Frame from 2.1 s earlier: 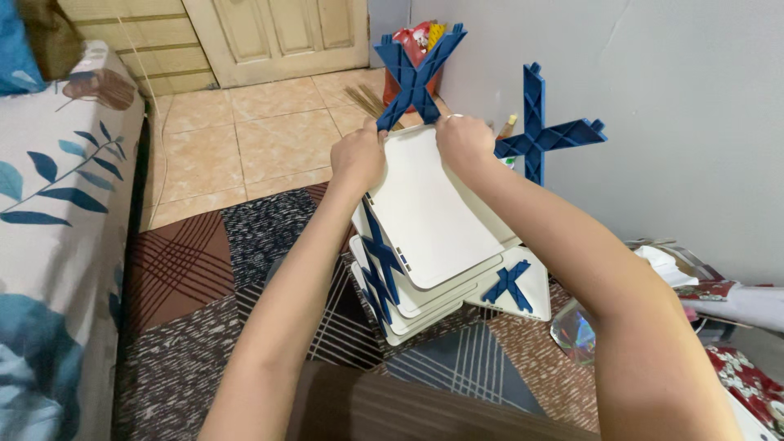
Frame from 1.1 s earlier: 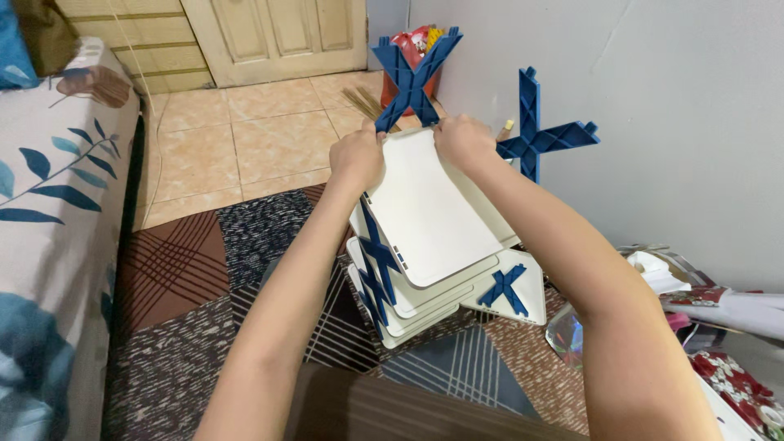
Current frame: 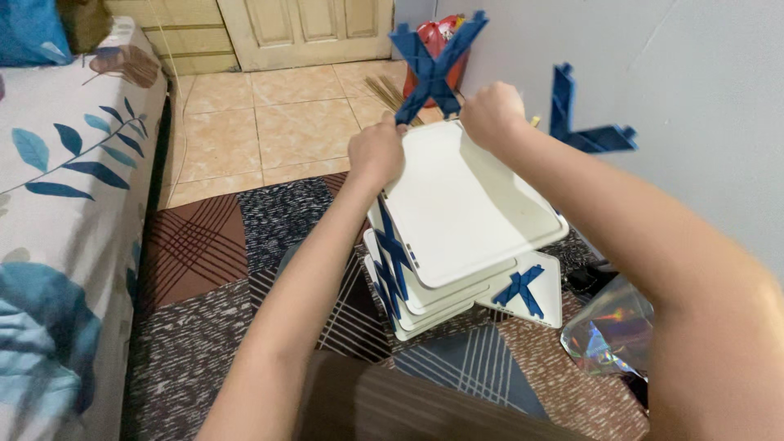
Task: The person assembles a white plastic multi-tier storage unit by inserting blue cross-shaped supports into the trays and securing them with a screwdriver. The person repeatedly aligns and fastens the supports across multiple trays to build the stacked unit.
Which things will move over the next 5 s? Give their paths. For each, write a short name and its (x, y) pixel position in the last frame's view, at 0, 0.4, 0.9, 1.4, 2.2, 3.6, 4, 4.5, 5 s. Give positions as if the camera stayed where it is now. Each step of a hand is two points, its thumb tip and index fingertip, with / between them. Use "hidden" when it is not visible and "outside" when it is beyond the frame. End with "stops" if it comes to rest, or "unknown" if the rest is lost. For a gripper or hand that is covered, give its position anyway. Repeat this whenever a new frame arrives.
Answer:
white multi-tier storage unit: (448, 230) (448, 227) (447, 223) (446, 223) (439, 218) (438, 203) stops
blue cross-shaped support: (432, 75) (427, 75) (427, 70) (429, 70) (391, 53) (711, 147) (564, 239) (522, 278) (525, 282)
black-handled screwdriver: hidden (448, 151) (418, 133) hidden hidden (451, 165) stops
left hand: (402, 126)/(389, 129) (398, 117)/(390, 116) (370, 120)/(376, 106) (389, 113)/(394, 106) (364, 105)/(368, 104) (644, 195)/(653, 189) (539, 259)/(540, 255) (505, 288)/(505, 287) (516, 296)/(510, 284)
right hand: (481, 121)/(482, 123) (450, 156)/(461, 144) (420, 137)/(425, 119) (414, 122)/(419, 116) (422, 116)/(434, 99) (762, 226)/(771, 213) (599, 281)/(602, 273) (553, 304)/(555, 297) (546, 316)/(560, 310)

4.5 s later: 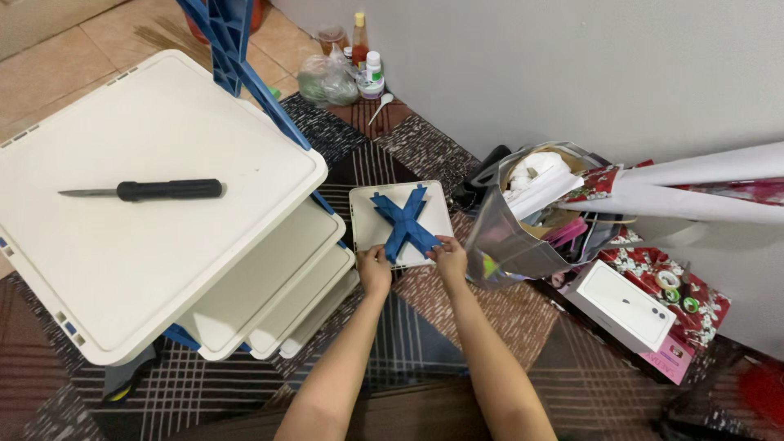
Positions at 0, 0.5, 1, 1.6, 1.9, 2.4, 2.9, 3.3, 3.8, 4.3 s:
white multi-tier storage unit: (172, 227) (172, 227) (172, 227) (172, 227) (218, 245) (169, 243) (171, 230) (197, 223) stops
blue cross-shaped support: (404, 223) (405, 229) (377, 247) (362, 281) stops
blue cross-shaped support: (228, 37) (228, 37) (228, 37) (228, 37) (228, 37) (98, 25) (84, 24) (137, 20) (150, 25) (112, 22)
black-handled screwdriver: (149, 190) (149, 190) (149, 190) (164, 193) (160, 205) (228, 49) (247, 33) (288, 43) (314, 38) (300, 19)
left hand: (382, 250)/(382, 247) (392, 258)/(384, 245) (396, 271)/(391, 247) outside (23, 171)/(3, 157) outside outside outside outside outside
right hand: (436, 245)/(437, 236) (431, 263)/(443, 250) (410, 252)/(421, 226) (132, 226)/(142, 186) (153, 241)/(155, 220) (241, 86)/(239, 68) (238, 64)/(242, 58) (270, 64)/(289, 61) (284, 75)/(301, 70) (266, 67)/(286, 54)

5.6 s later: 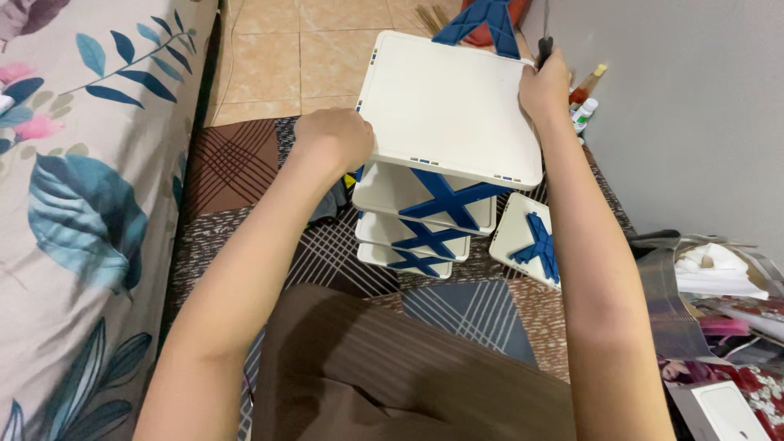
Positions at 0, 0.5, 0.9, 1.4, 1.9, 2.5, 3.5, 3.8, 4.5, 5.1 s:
blue cross-shaped support: (489, 7) (487, 12) outside outside outside (481, 3) outside (493, 19) outside outside
black-handled screwdriver: (545, 44) (520, 59) (504, 39) (491, 55) (503, 74) hidden hidden hidden (514, 46) hidden
left hand: (358, 133)/(353, 139) (442, 51)/(429, 7) (434, 38)/(412, 38) (430, 26)/(410, 28) (435, 32)/(418, 29) (435, 37)/(422, 35) (436, 36)/(420, 36) (446, 49)/(432, 46) (429, 38)/(413, 36) (431, 38)/(416, 37)
right hand: (529, 64)/(542, 56) (518, 74)/(541, 64) (505, 58)/(523, 42) (491, 78)/(500, 59) (498, 90)/(512, 67) (500, 68)/(513, 58) (494, 81)/(500, 66) (529, 64)/(526, 54) (506, 56)/(507, 51) (509, 53)/(506, 47)

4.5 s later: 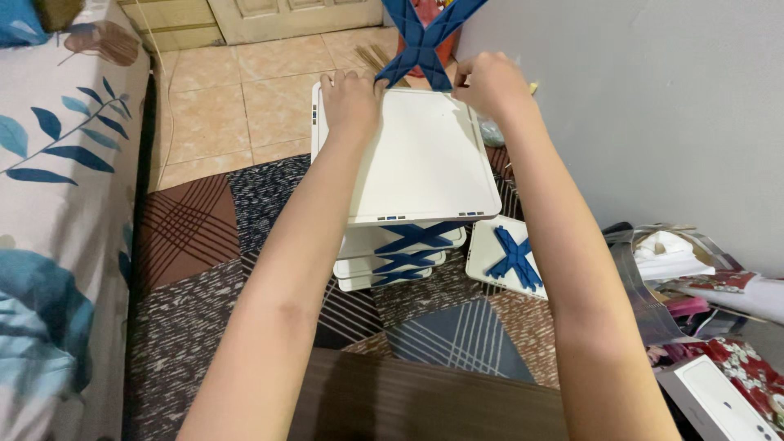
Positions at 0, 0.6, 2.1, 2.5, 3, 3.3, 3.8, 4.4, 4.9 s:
blue cross-shaped support: (420, 47) (426, 46) (420, 45) (415, 43) (415, 40) (420, 44) (411, 43) (405, 39) (419, 44)
black-handled screwdriver: (466, 81) hidden hidden hidden hidden hidden (471, 94) (467, 99) hidden
right hand: (461, 90)/(461, 86) (462, 87)/(459, 82) (461, 82)/(458, 77) (422, 84)/(422, 84) (439, 92)/(439, 94) (458, 82)/(459, 75) (459, 102)/(461, 90) (453, 105)/(459, 94) (460, 85)/(457, 76)

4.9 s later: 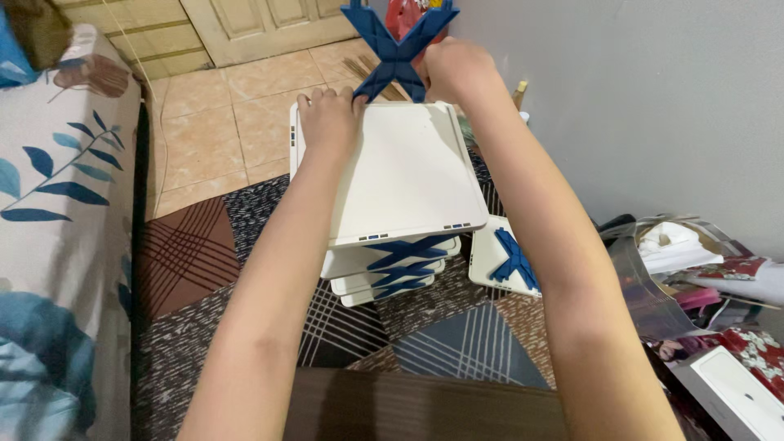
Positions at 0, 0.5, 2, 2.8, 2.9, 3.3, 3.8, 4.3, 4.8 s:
black-handled screwdriver: hidden hidden hidden hidden hidden (464, 114) (515, 102) (434, 137) (454, 137)
left hand: (362, 99)/(348, 101) (359, 98)/(344, 100) (364, 94)/(351, 96) (364, 96)/(350, 96) (362, 95)/(348, 96) (372, 101)/(357, 102) (363, 97)/(348, 100) (326, 105)/(316, 107) (359, 114)/(343, 111)
right hand: (439, 97)/(435, 89) (425, 100)/(425, 97) (398, 91)/(404, 98) (413, 84)/(413, 82) (428, 75)/(429, 69) (454, 117)/(453, 119) (501, 105)/(508, 94) (431, 146)/(432, 130) (454, 148)/(457, 132)

